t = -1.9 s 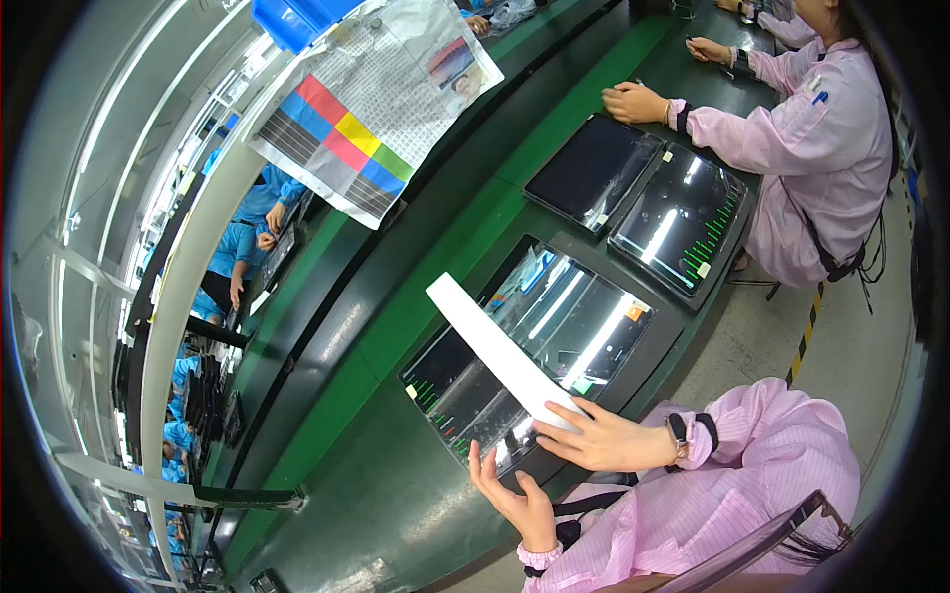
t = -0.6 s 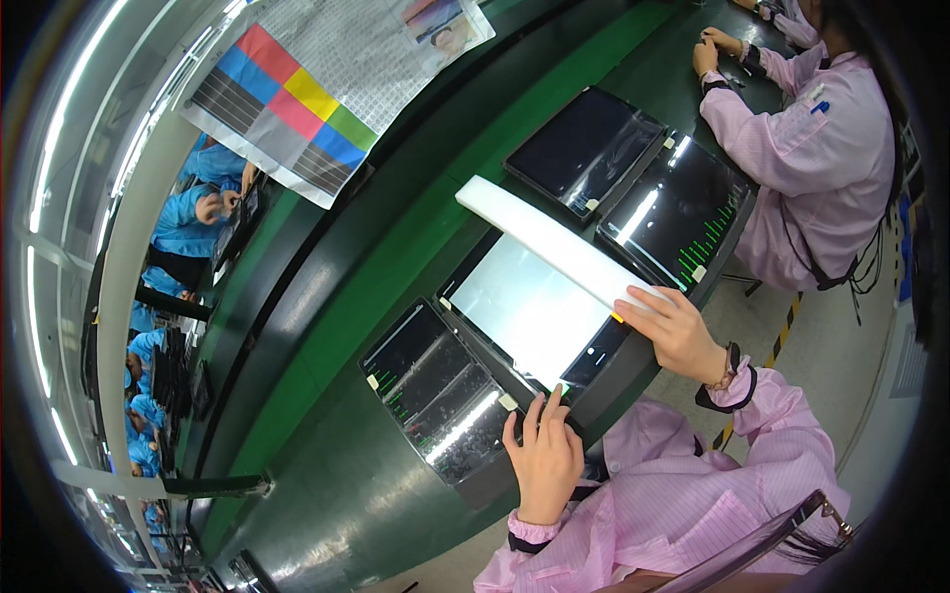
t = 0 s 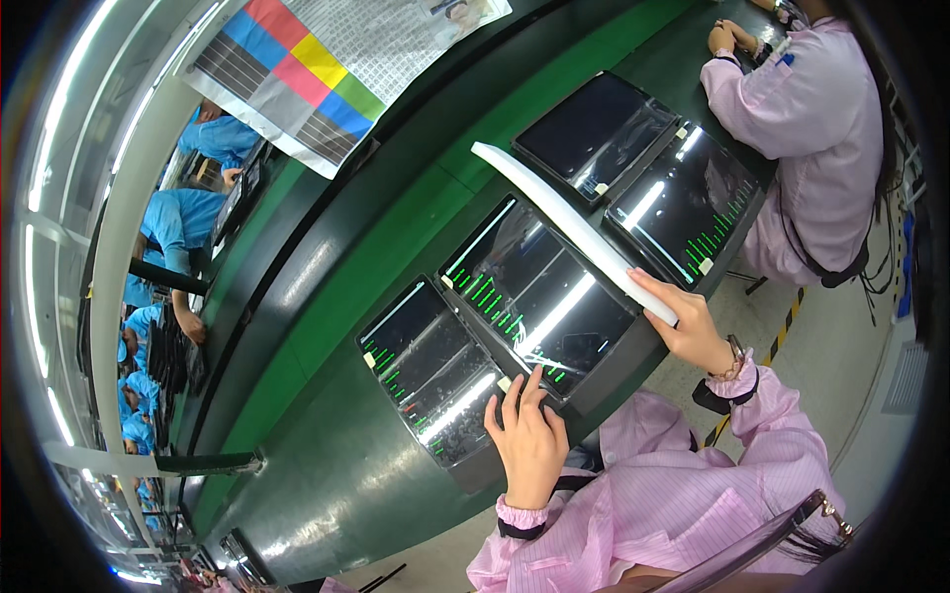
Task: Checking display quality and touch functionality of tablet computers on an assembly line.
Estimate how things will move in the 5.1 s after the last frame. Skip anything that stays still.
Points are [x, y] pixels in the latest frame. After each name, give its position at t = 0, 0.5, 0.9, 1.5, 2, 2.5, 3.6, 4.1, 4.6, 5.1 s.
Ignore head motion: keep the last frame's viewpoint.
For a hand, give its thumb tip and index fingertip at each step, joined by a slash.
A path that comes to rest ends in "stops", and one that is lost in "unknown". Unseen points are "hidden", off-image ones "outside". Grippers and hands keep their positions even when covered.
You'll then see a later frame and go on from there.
white foam strip: [576, 227] [574, 225] [538, 229] [399, 275] [453, 369] [450, 369] [373, 413] [381, 378] [389, 401] [387, 398]
black tablet: [433, 371] [433, 371] [433, 371] [258, 360] [247, 348] [220, 393] stops
black tablet: [537, 296] [537, 296] [537, 296] [302, 302] [281, 296] [236, 364] stops
dark foam tray: [499, 353] [499, 353] [499, 353] [297, 342] [277, 332] [238, 385] stops
black tablet: [684, 205] [684, 205] [684, 205] [684, 205] [684, 205] [666, 203] [482, 416] [480, 382] stops
black tablet: [595, 136] [595, 136] [595, 136] [595, 136] [595, 136] [585, 132] [559, 302] [581, 293] stops
dark foam tray: [637, 172] [637, 172] [637, 172] [637, 172] [637, 172] [625, 167] [516, 362] [529, 342] stops
left hand: [547, 415]/[540, 395] [554, 412]/[550, 397] [566, 426]/[576, 398] [338, 374]/[330, 345] [327, 351]/[316, 338] [516, 419]/[513, 390] [455, 478]/[435, 463] [437, 442]/[426, 427] [435, 457]/[435, 446] [434, 412]/[423, 390]
right hand: [654, 320]/[639, 279] [655, 315]/[645, 274] [622, 316]/[614, 280] [483, 324]/[470, 286] [550, 414]/[541, 355] [704, 109]/[686, 120] [603, 446]/[592, 412] [595, 442]/[586, 401] [602, 439]/[589, 398] [608, 424]/[593, 416]

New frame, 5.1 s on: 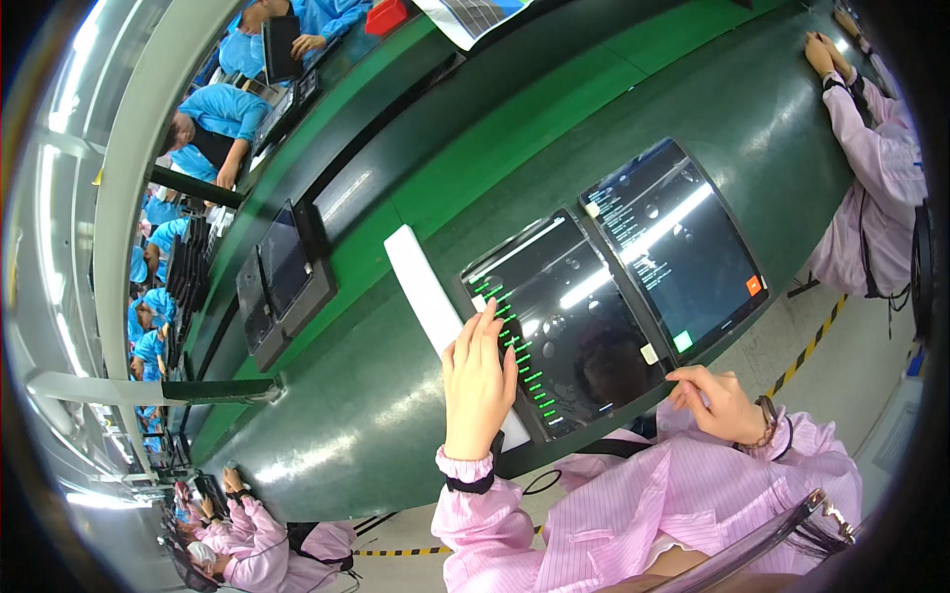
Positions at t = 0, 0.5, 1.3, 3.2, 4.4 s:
left hand: [506, 353]/[500, 327] [505, 372]/[499, 350] [500, 421]/[478, 394] unknown
right hand: [686, 392]/[674, 381] [690, 393]/[677, 385] [695, 397]/[687, 385] [693, 355]/[688, 323] [711, 333]/[706, 309]

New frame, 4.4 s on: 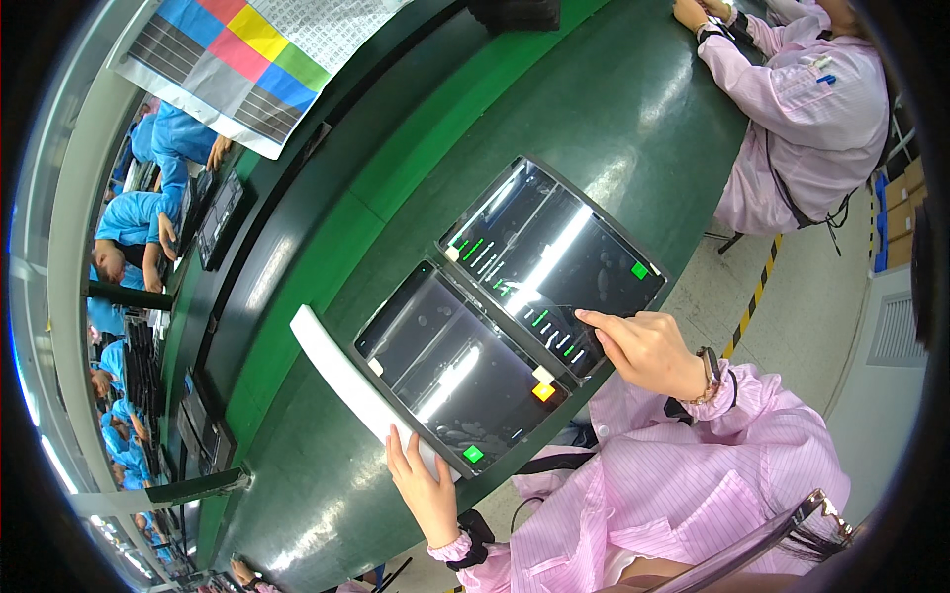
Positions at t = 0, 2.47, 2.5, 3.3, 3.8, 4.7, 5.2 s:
right hand: [605, 339]/[591, 318] [606, 291]/[590, 269] [605, 288]/[586, 265] [635, 217]/[601, 171] [624, 228]/[589, 183] [550, 267]/[516, 238] [562, 296]/[529, 263]

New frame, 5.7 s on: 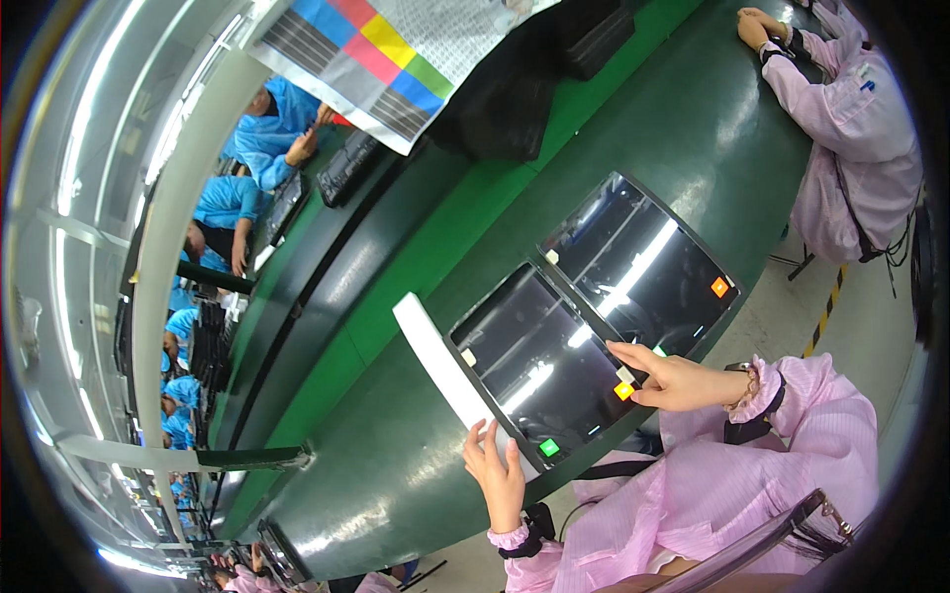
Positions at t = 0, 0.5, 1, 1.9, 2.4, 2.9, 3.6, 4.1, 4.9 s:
black tablet: [543, 365] [520, 389] [539, 352] [485, 242] [429, 93] [422, 104] [421, 107] [458, 137] [546, 229]
left hand: [515, 447]/[497, 428] [466, 446]/[478, 431] [472, 442]/[483, 420] [442, 378]/[447, 342] [407, 232]/[450, 192] [466, 239]/[413, 197] [464, 242]/[414, 202] [483, 260]/[451, 219] [510, 315]/[485, 274]
right hand: [637, 405]/[618, 347] [616, 428]/[593, 384] [597, 327]/[587, 259] [604, 160]/[561, 206] [557, 23]/[512, 54] [514, 35]/[478, 64] [513, 38]/[476, 68] [554, 67]/[521, 97] [680, 180]/[636, 210]

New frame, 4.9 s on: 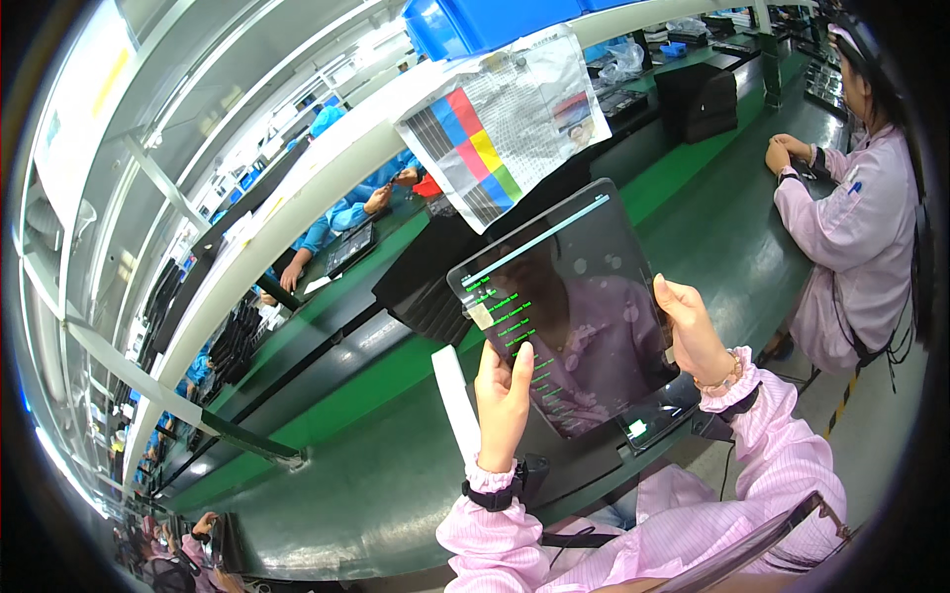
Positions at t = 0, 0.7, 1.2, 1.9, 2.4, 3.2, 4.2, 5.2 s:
black tablet: [567, 308] [569, 291] [546, 293] [544, 288] [542, 286] [538, 282] [534, 281] [554, 340]
left hand: [529, 354]/[519, 325] [557, 428]/[552, 412] [544, 436]/[546, 429] [549, 431]/[549, 431] [547, 432]/[548, 427] [547, 429]/[547, 427] [558, 435]/[541, 407] [496, 403]/[507, 392]
right hand: [661, 281]/[629, 300] [677, 275]/[648, 299] [664, 274]/[629, 293] [668, 274]/[640, 301] [666, 273]/[642, 306] [660, 268]/[639, 301] [659, 261]/[645, 300] [663, 323]/[643, 349]

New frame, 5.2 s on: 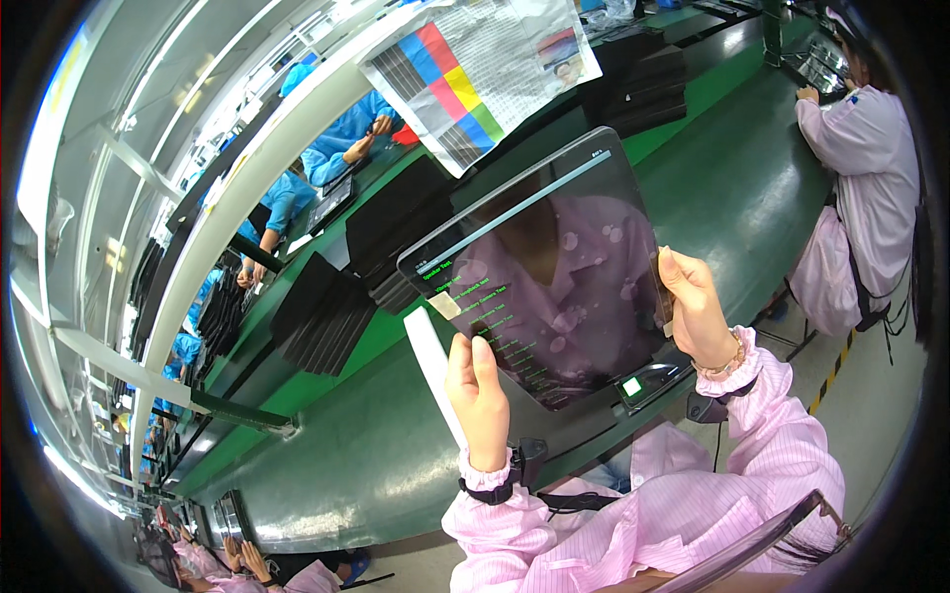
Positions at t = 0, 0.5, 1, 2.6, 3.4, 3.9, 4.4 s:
black tablet: [543, 270] [550, 213] [550, 209] [541, 221] [539, 219] [510, 302] [503, 359]
left hand: [481, 344]/[493, 332] [564, 382]/[562, 363] [560, 378]/[558, 364] [548, 385]/[548, 365] [551, 381]/[554, 374] [477, 380]/[467, 356] [440, 381]/[452, 363]
right hand: [666, 251]/[645, 281] [709, 216]/[671, 236] [704, 204]/[669, 228] [686, 212]/[656, 245] [691, 215]/[649, 238] [615, 264]/[585, 241] [568, 314]/[548, 327]

